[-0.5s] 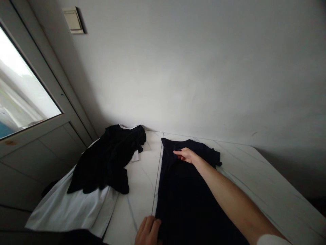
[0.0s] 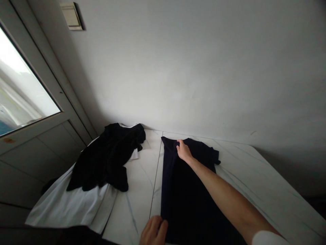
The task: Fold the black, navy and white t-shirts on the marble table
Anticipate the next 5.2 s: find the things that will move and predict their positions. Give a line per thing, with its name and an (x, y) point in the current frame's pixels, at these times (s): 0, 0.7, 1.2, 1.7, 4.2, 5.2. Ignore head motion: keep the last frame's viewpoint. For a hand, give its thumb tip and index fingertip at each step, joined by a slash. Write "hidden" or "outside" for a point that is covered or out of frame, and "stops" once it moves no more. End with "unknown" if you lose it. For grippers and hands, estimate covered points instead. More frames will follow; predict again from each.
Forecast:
navy t-shirt: (188, 187) (189, 185) (185, 174) (184, 173) (190, 180) (185, 176)
right hand: (177, 146)/(176, 141) (180, 147)/(181, 144) (178, 146)/(178, 145) (181, 147)/(183, 146) (168, 206)/(167, 200) (182, 149)/(183, 150)

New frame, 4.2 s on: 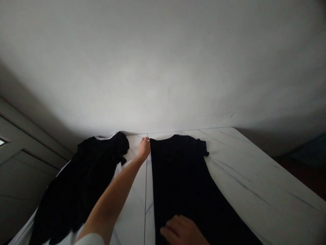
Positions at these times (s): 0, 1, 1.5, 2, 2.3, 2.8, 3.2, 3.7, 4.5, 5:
navy t-shirt: (182, 184) (178, 178) (177, 175) (179, 179) (180, 182) (180, 183) (180, 183) (180, 184) (181, 185) (183, 187)
left hand: (149, 142)/(150, 140) (152, 138)/(152, 139) (151, 136)/(153, 136) (162, 149)/(160, 142) (163, 149)/(160, 142) (163, 149)/(160, 142) (163, 148)/(160, 142) (162, 148)/(160, 142) (162, 148)/(160, 141) (168, 213)/(168, 207)
right hand: (163, 225)/(162, 217) (170, 149)/(171, 150) (170, 146)/(170, 144) (169, 149)/(173, 144) (168, 150)/(171, 141) (165, 154)/(170, 156) (166, 157)/(170, 159) (167, 152)/(169, 150) (169, 157)/(169, 148) (170, 149)/(170, 144)

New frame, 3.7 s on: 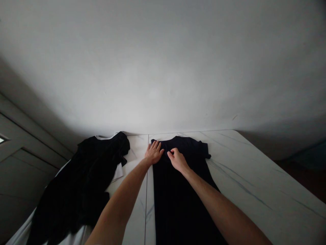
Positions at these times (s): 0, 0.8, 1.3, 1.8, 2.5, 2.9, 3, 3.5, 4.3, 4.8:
navy t-shirt: (181, 187) (182, 188) (185, 190) (188, 198) (187, 202) (187, 203) (187, 203) (188, 201) (186, 198) (183, 182)
left hand: (163, 150)/(162, 143) (163, 149)/(161, 143) (169, 217)/(169, 210) outside outside outside outside outside outside/(179, 224) (206, 160)/(203, 152)
right hand: (168, 154)/(170, 152) (170, 159)/(171, 149) (171, 150)/(171, 146) (170, 160)/(169, 158) (167, 167)/(167, 168) (167, 168)/(168, 162) (168, 169)/(168, 162) (152, 176)/(151, 161) (179, 156)/(178, 149) (202, 144)/(203, 143)

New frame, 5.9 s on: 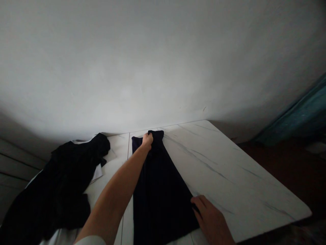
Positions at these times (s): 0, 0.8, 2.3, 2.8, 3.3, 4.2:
navy t-shirt: (159, 185) (157, 183) (155, 180) (155, 179) (157, 179) (153, 180)
left hand: (154, 134)/(153, 135) (147, 139)/(146, 141) (163, 133)/(163, 128) (162, 132)/(165, 128) (136, 134)/(135, 136) (132, 134)/(132, 133)
right hand: (199, 206)/(190, 202) (194, 213)/(189, 205) unknown

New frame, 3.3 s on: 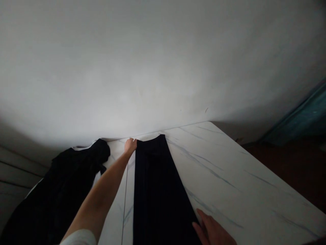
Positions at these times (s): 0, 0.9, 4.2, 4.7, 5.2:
navy t-shirt: (159, 187) (155, 188) (153, 191) (152, 197) (154, 199)
right hand: (196, 225)/(195, 212) (189, 223)/(188, 213) (131, 161)/(127, 158) (182, 242)/(179, 225) outside

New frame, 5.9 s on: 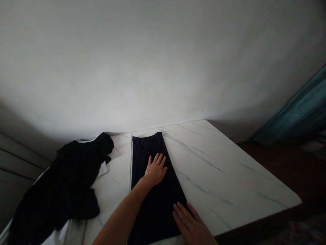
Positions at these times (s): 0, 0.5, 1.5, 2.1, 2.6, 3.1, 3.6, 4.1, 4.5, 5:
navy t-shirt: (155, 182) (155, 180) (154, 180) (153, 176) (153, 175) (152, 170) (153, 170) (152, 170) (153, 171) (153, 173)
left hand: (167, 168)/(167, 158) (149, 143)/(145, 144) (150, 138)/(146, 135) (147, 142)/(148, 142) (150, 153)/(150, 154) (144, 142)/(147, 141) (142, 139)/(144, 140) (142, 140)/(144, 141) (145, 147)/(145, 141) (145, 145)/(145, 139)
right hand: (178, 233)/(172, 215) (165, 219)/(164, 189) (160, 167)/(159, 161) (159, 139)/(157, 138) (158, 142)/(157, 139) (149, 143)/(148, 142) (151, 147)/(150, 144) (151, 144)/(151, 142) (149, 146)/(152, 146) (150, 147)/(149, 141)

